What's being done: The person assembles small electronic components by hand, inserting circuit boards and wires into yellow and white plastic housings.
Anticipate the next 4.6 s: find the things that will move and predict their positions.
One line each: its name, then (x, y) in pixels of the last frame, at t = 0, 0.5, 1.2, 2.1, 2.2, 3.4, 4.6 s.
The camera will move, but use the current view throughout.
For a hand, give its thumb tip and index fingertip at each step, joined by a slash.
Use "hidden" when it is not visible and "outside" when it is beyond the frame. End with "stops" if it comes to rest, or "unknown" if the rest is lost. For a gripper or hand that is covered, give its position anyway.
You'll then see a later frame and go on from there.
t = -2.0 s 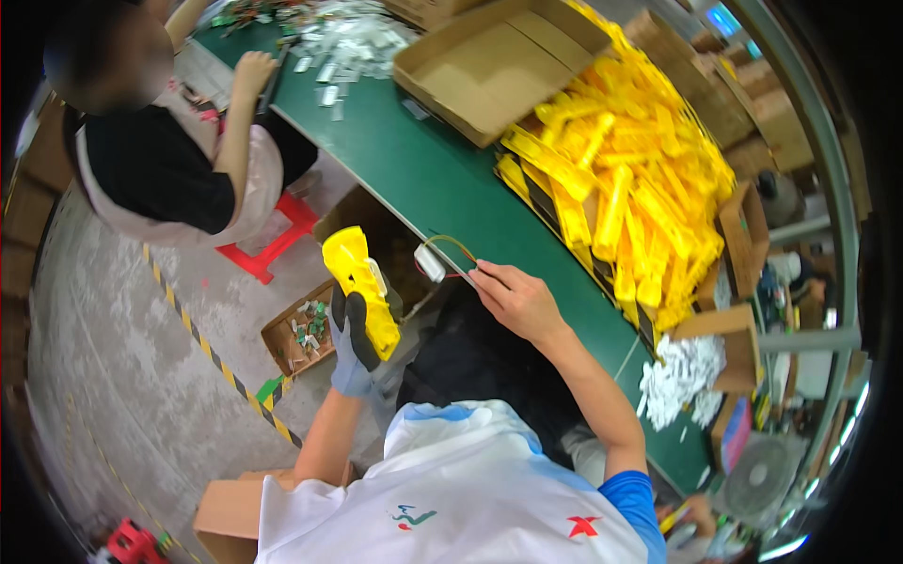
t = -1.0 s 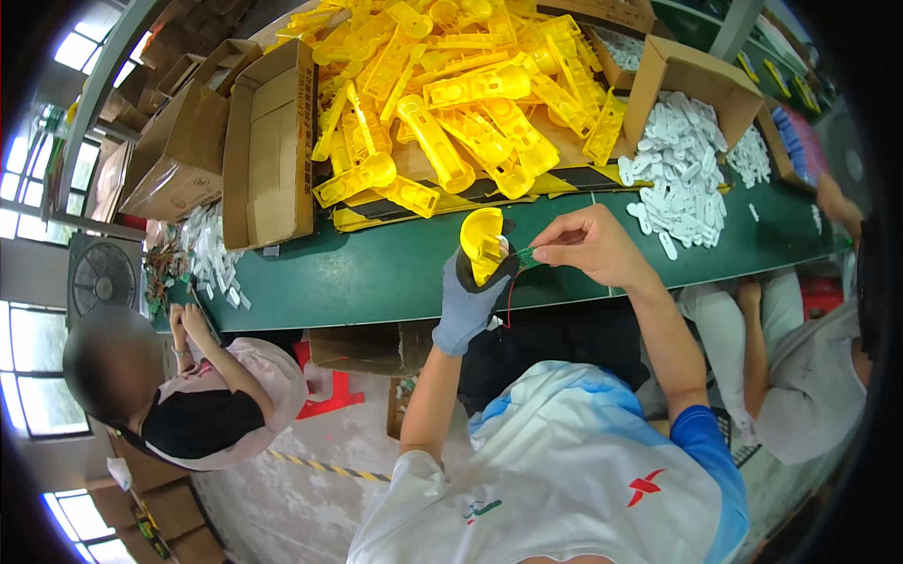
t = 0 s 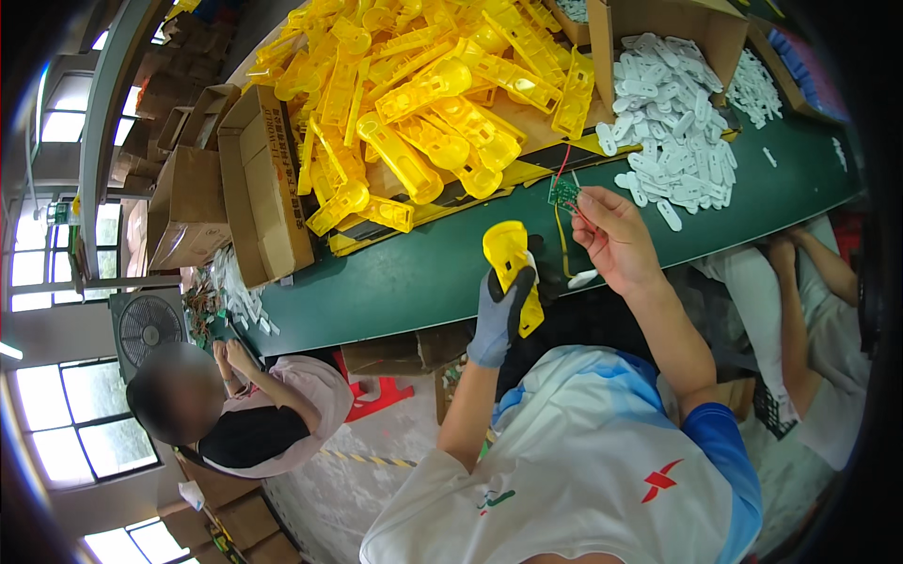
yellow plastic housing: (514, 275) (481, 259) (474, 237) (466, 230) (462, 230) (455, 264) (494, 266)
green circuit board with wires and battery: (564, 193) (541, 214) (531, 235) (521, 231) (521, 231) (518, 242) (554, 265)
left hand: (531, 271)/(532, 250) (533, 265)/(487, 231) (506, 248)/(483, 219) (494, 250)/(471, 225) (491, 249)/(469, 225) (485, 257)/(443, 221) (464, 244)/(501, 238)
right hand: (585, 203)/(573, 196) (560, 221)/(557, 213) (556, 243)/(556, 233) (542, 241)/(546, 236) (542, 241)/(545, 236) (535, 241)/(537, 238) (563, 256)/(555, 250)

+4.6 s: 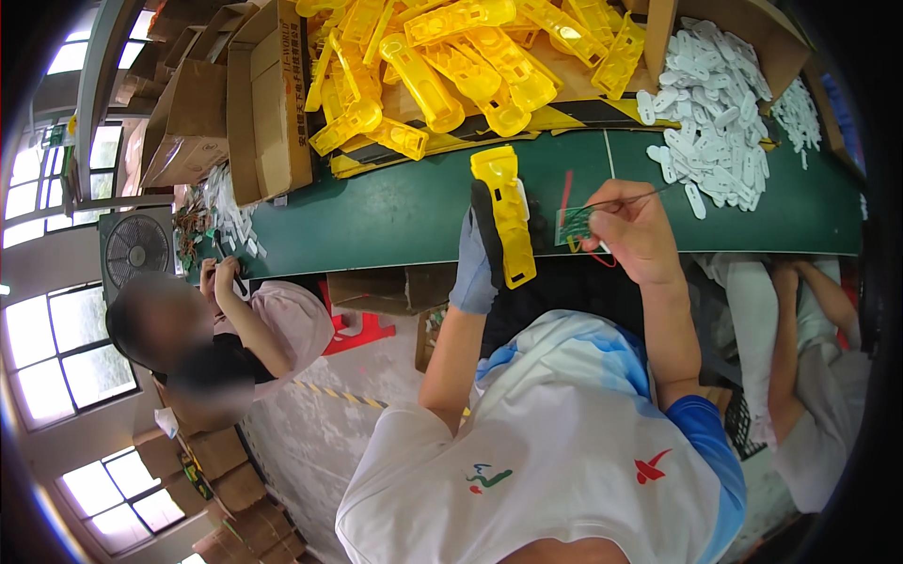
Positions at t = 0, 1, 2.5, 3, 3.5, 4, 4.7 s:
yellow plastic housing: (506, 214) (524, 211) (514, 208) (512, 214) (520, 219) (522, 217) (527, 210)
green circuit board with wires and battery: (574, 223) (527, 189) (514, 187) (520, 196) (530, 197) stops
left hand: (479, 185)/(517, 187) (491, 175)/(527, 183) (487, 188)/(511, 182) (486, 190)/(516, 189) (500, 199)/(520, 192) (508, 202)/(517, 180) (510, 202)/(489, 167)
right hand: (585, 216)/(577, 208) (545, 189)/(543, 181) (523, 205)/(525, 177) (532, 214)/(531, 184) (541, 216)/(545, 189) (544, 212)/(540, 192) (550, 209)/(550, 178)

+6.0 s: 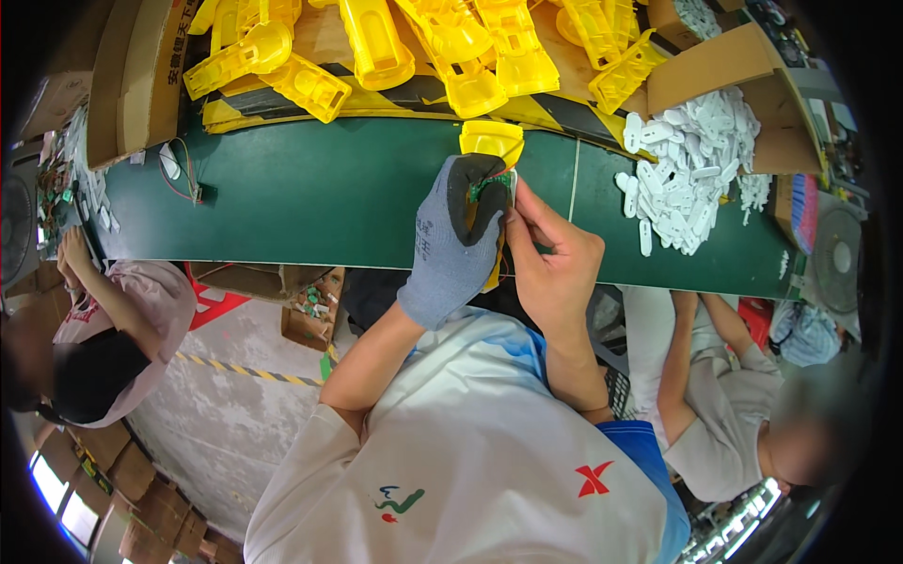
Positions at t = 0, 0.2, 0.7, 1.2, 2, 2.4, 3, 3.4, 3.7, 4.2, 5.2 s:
yellow plastic housing: (491, 197) (497, 194) (510, 202) (557, 229) (544, 212) (605, 241) (658, 288) (764, 298) (774, 257) (760, 382) (760, 382)
green circuit board with wires and battery: (494, 185) (501, 185) (500, 175) (535, 183) (531, 177) (544, 183) (595, 247) (745, 269) (762, 241) (770, 248) hidden
green circuit board with wires and battery: (200, 193) (200, 193) (200, 193) (200, 193) (200, 193) (200, 193) (200, 193) (200, 193) (200, 193) (201, 199) (477, 237)
left hand: (499, 196)/(493, 173) (501, 201)/(499, 177) (501, 181)/(469, 111) (483, 178)/(483, 131) (478, 204)/(481, 167) (498, 190)/(496, 165) (542, 235)/(543, 216) (658, 321)/(670, 264) (479, 295)/(500, 267) (220, 198)/(200, 181) (446, 240)/(449, 195)
right hand: (512, 214)/(519, 176) (517, 219)/(521, 180) (517, 211)/(527, 172) (512, 191)/(520, 164) (513, 183)/(525, 165) (538, 200)/(548, 171) (560, 290)/(596, 241) (710, 275)/(743, 264) (747, 245)/(765, 243) (690, 213)/(700, 203) (474, 299)/(475, 213)

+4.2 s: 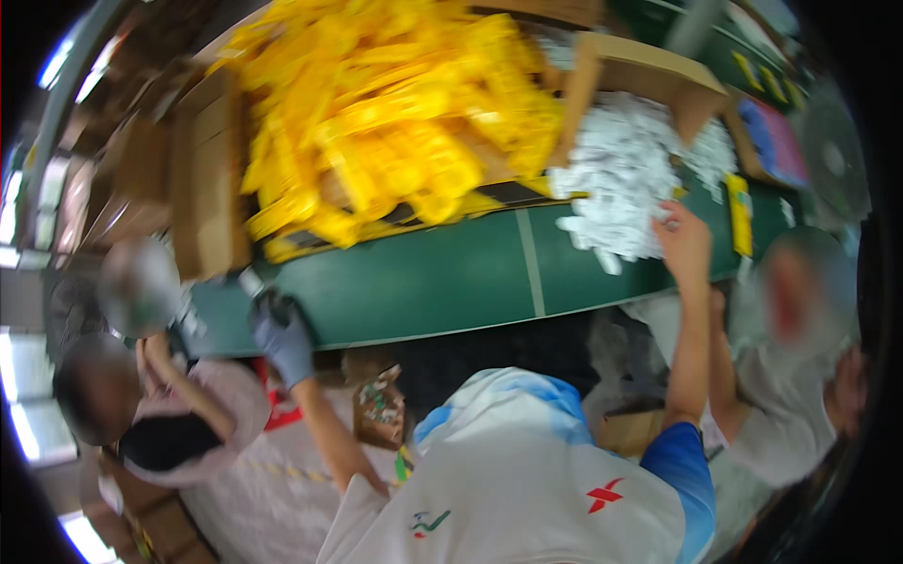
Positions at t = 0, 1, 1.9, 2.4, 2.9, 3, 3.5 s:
green circuit board with wires and battery: (275, 305) (446, 291) (404, 250) (448, 247) (449, 282) (453, 287) (443, 269)
small white plastic cover: hidden (475, 293) (493, 302) (489, 272) (497, 277) (505, 279) (506, 268)
left hand: (289, 304)/(273, 292) (425, 297)/(420, 269) (402, 264)/(368, 244) (452, 294)/(437, 252) (444, 295)/(432, 270) (446, 299)/(436, 275) (439, 279)/(418, 255)
right hand: (658, 222)/(666, 209) (451, 331)/(441, 277) (468, 310)/(463, 274) (449, 278)/(450, 258) (458, 294)/(459, 280) (463, 296)/(467, 284) (495, 269)/(489, 257)

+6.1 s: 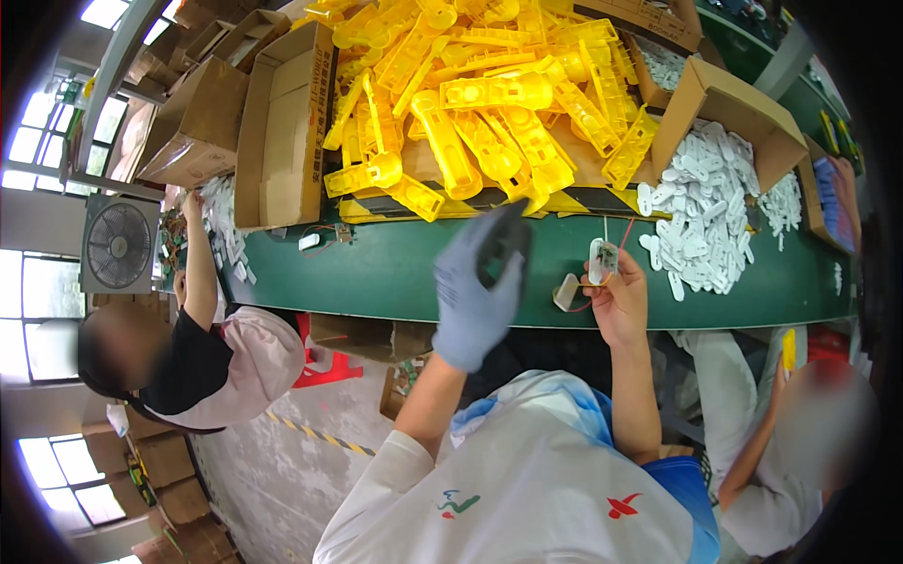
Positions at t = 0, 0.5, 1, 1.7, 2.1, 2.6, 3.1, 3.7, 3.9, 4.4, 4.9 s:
green circuit board with wires and battery: (607, 258) (617, 246) (581, 238) (533, 237) (548, 231) (536, 239) (540, 237) (542, 238) (536, 236) stops
small white plastic cover: (595, 261) (603, 245) (572, 237) (544, 231) (558, 228) (549, 234) (549, 235) (554, 239) (550, 238) stops
yellow plastic housing: (485, 147) (468, 165) (431, 219) (524, 252) (531, 250) (531, 253) (532, 249) (532, 251) (531, 253) (526, 256) (526, 259)
left hand: (517, 255)/(498, 207) (481, 183)/(464, 154) (348, 216)/(376, 181) (497, 218)/(504, 203) (526, 238)/(521, 207) (521, 246)/(531, 230) (526, 235)/(536, 223) (527, 229)/(538, 220) (521, 234)/(537, 229) (508, 233)/(528, 236) (512, 241)/(525, 236)
right hand: (606, 267)/(601, 244) (609, 256)/(600, 241) (580, 247)/(579, 228) (551, 245)/(551, 225) (557, 242)/(559, 225) (553, 252)/(552, 229) (552, 255)/(552, 221) (552, 252)/(548, 228) stops

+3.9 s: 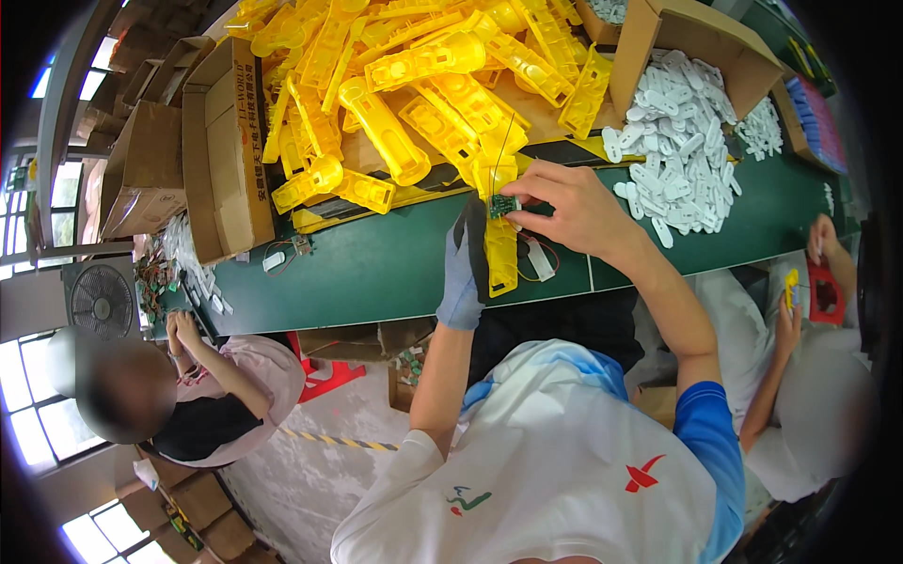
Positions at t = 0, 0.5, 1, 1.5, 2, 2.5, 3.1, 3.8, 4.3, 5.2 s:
left hand: (484, 206)/(501, 196) (470, 207)/(493, 205) (476, 215)/(491, 206) (480, 219)/(484, 205) (491, 221)/(478, 196) (488, 214)/(499, 196) (514, 211)/(509, 197) (516, 215)/(509, 190) (496, 202)/(509, 191) (511, 202)/(507, 188)
right hand: (519, 219)/(514, 196) (513, 219)/(514, 200) (516, 218)/(517, 199) (517, 234)/(513, 207) (522, 234)/(517, 203) (533, 228)/(519, 196) (537, 223)/(532, 194) (533, 230)/(529, 193) (531, 227)/(521, 194) (527, 213)/(521, 185)

